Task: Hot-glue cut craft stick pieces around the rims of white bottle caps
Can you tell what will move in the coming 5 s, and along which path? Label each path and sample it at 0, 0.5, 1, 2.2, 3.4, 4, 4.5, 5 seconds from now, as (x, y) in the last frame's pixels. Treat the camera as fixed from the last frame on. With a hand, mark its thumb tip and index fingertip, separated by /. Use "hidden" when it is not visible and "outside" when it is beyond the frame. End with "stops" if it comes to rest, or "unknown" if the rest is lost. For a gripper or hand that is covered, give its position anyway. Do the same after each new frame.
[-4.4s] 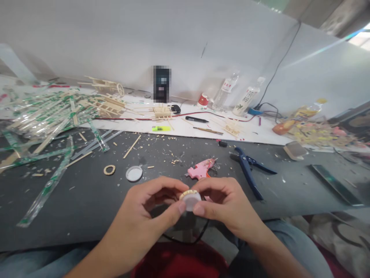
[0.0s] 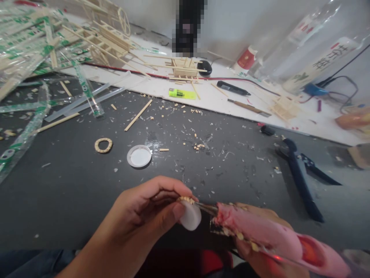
white bottle cap with wood pieces on its rim: (190, 214) (189, 214) (189, 221) (216, 276) hidden hidden hidden hidden
pink hot glue gun: (272, 238) (273, 231) (274, 224) (225, 189) stops
left hand: (186, 200)/(191, 199) (187, 202)/(190, 204) (184, 202)/(189, 205) (218, 246)/(225, 243) unknown

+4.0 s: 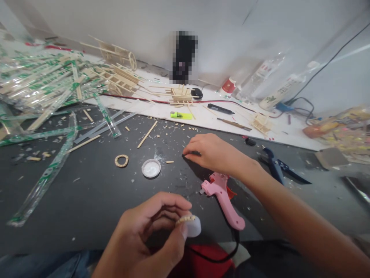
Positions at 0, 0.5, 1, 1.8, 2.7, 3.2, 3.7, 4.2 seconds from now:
white bottle cap with wood pieces on its rim: hidden hidden (195, 239) (211, 254) (210, 254) (210, 253) (210, 247) (211, 243)
small cut craft stick piece: hidden hidden (223, 211) (220, 239) (219, 242) (217, 240) (215, 236) (213, 234)
right hand: (189, 156)/(185, 159) (188, 157)/(184, 162) (217, 205)/(224, 216) (215, 250)/(222, 253) (213, 253)/(215, 244) (213, 246)/(218, 242) (210, 241)/(213, 238) (207, 249)/(211, 237)

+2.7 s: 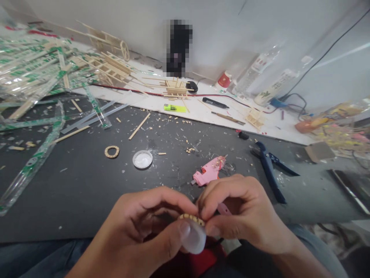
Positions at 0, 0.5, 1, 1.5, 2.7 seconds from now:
white bottle cap with wood pieces on its rim: (193, 235) (194, 235) (195, 230) (196, 225) (191, 216)
small cut craft stick piece: (203, 224) (203, 223) (200, 220) (198, 218) (198, 216)
left hand: (210, 230)/(199, 217) (198, 236)/(198, 226) (191, 229)/(200, 229) (188, 229)/(203, 226) (187, 224)/(194, 213)
right hand: (197, 235)/(199, 225) (198, 229)/(203, 225) (195, 224)/(199, 222) (191, 231)/(197, 221) (195, 228)/(191, 210)

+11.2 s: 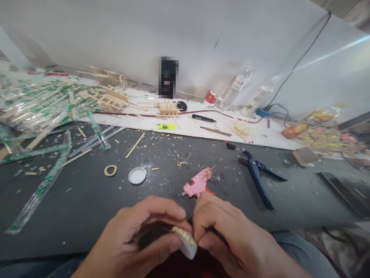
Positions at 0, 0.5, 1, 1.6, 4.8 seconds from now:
white bottle cap with wood pieces on its rim: (186, 242) (175, 227) (177, 212) (177, 205) (163, 210)
pink hot glue gun: (199, 185) (199, 185) (199, 185) (199, 185) (231, 217)
small cut craft stick piece: (193, 243) (180, 221) hidden hidden hidden
left hand: (186, 237)/(183, 221) (170, 223)/(171, 210) (178, 206)/(184, 197) (177, 201)/(180, 198) (163, 196)/(166, 202)
right hand: (194, 240)/(196, 246) (218, 171)/(222, 187) (189, 226)/(188, 200) (191, 206)/(193, 204) (216, 215)/(212, 214)

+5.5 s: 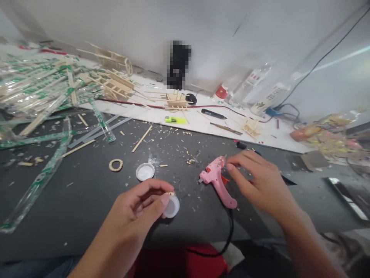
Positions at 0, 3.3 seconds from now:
white bottle cap with wood pieces on its rim: (170, 205) (190, 224)
left hand: (170, 191)/(171, 193) (198, 221)/(196, 217)
right hand: (228, 164)/(224, 169) (190, 222)/(198, 217)

